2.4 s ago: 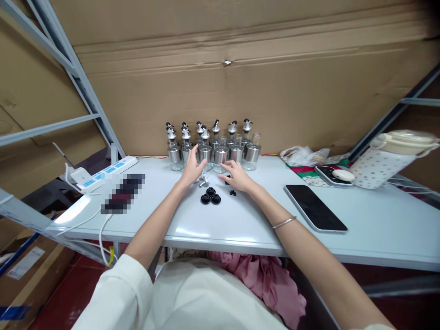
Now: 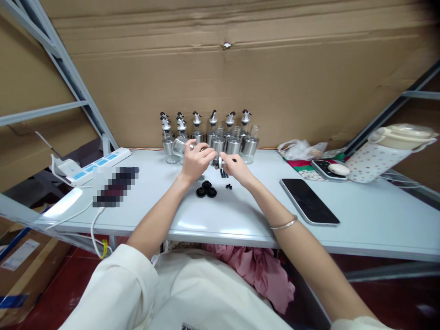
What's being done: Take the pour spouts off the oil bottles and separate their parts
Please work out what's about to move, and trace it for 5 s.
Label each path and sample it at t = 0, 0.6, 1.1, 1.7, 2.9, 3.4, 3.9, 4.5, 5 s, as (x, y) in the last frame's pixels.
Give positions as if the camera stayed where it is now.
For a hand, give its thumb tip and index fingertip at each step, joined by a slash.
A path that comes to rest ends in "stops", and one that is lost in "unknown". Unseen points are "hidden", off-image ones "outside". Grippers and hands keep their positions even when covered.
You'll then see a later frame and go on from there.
glass oil bottle with steel sleeve: (190, 150) (191, 149) (186, 144) (189, 144) (205, 148) (200, 145) stops
silver and black pour spout: (221, 162) (221, 165) (216, 163) (243, 151) (232, 150) (218, 159) (219, 165) (215, 167) (204, 157)
small black spout lever: hidden (228, 170) (229, 168) (250, 160) (239, 154) (227, 156) (226, 164) (224, 164) (227, 168)
left hand: (211, 153)/(216, 157) (212, 155)/(215, 160) (206, 149)/(210, 154) (199, 137)/(197, 140) (207, 137)/(205, 120) (220, 168)/(219, 151) (228, 179)/(216, 173) (216, 173)/(212, 171) (205, 158)/(203, 162)
right hand: (218, 150)/(224, 169) (219, 165)/(220, 172) (216, 157)/(218, 172) (231, 153)/(236, 142) (232, 150)/(231, 148) (227, 158)/(222, 156) (216, 165)/(221, 165) (214, 162)/(222, 167) (237, 149)/(232, 166)

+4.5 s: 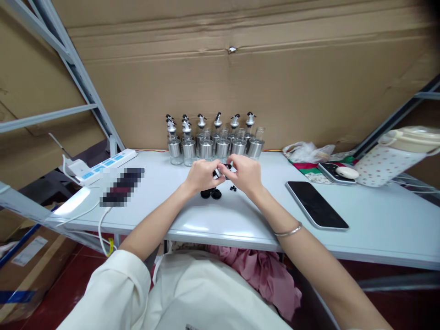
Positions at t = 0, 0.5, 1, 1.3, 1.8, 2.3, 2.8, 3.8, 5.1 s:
silver and black pour spout: (220, 169) (208, 159) (211, 165) stops
small black spout lever: (228, 166) (231, 169) (233, 172) (234, 170) (234, 173) (233, 174) (231, 175) (228, 175) (228, 178)
left hand: (221, 174)/(216, 173) (210, 159)/(207, 163) (213, 164)/(210, 167) stops
right hand: (219, 163)/(227, 168) (242, 150)/(237, 168) (239, 172)/(236, 174) (241, 171)/(236, 171) (239, 173)/(233, 172) (237, 173)/(230, 176) (235, 175)/(227, 176) (233, 175)/(223, 176) (233, 176)/(222, 177)

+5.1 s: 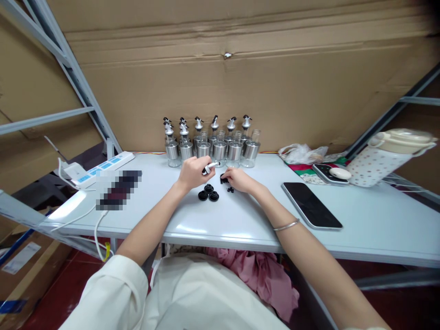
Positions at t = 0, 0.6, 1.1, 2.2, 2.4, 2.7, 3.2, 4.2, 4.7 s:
right hand: (231, 178)/(219, 179) (223, 183)/(221, 182) (224, 183)/(220, 179) (220, 169)/(219, 172) (220, 169)/(220, 172) (219, 170)/(221, 174) (220, 175)/(223, 181) (231, 184)/(232, 187) (229, 183)/(231, 187)

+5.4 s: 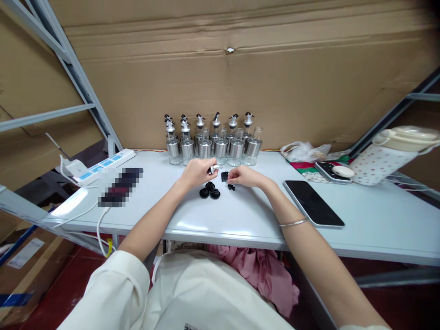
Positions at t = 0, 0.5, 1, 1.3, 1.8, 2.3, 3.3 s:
right hand: (228, 182)/(230, 184) (231, 183)/(228, 184) (237, 183)/(235, 182) (233, 183)/(236, 185) (230, 184)/(235, 188) (228, 182)/(232, 185) (224, 175)/(224, 175)

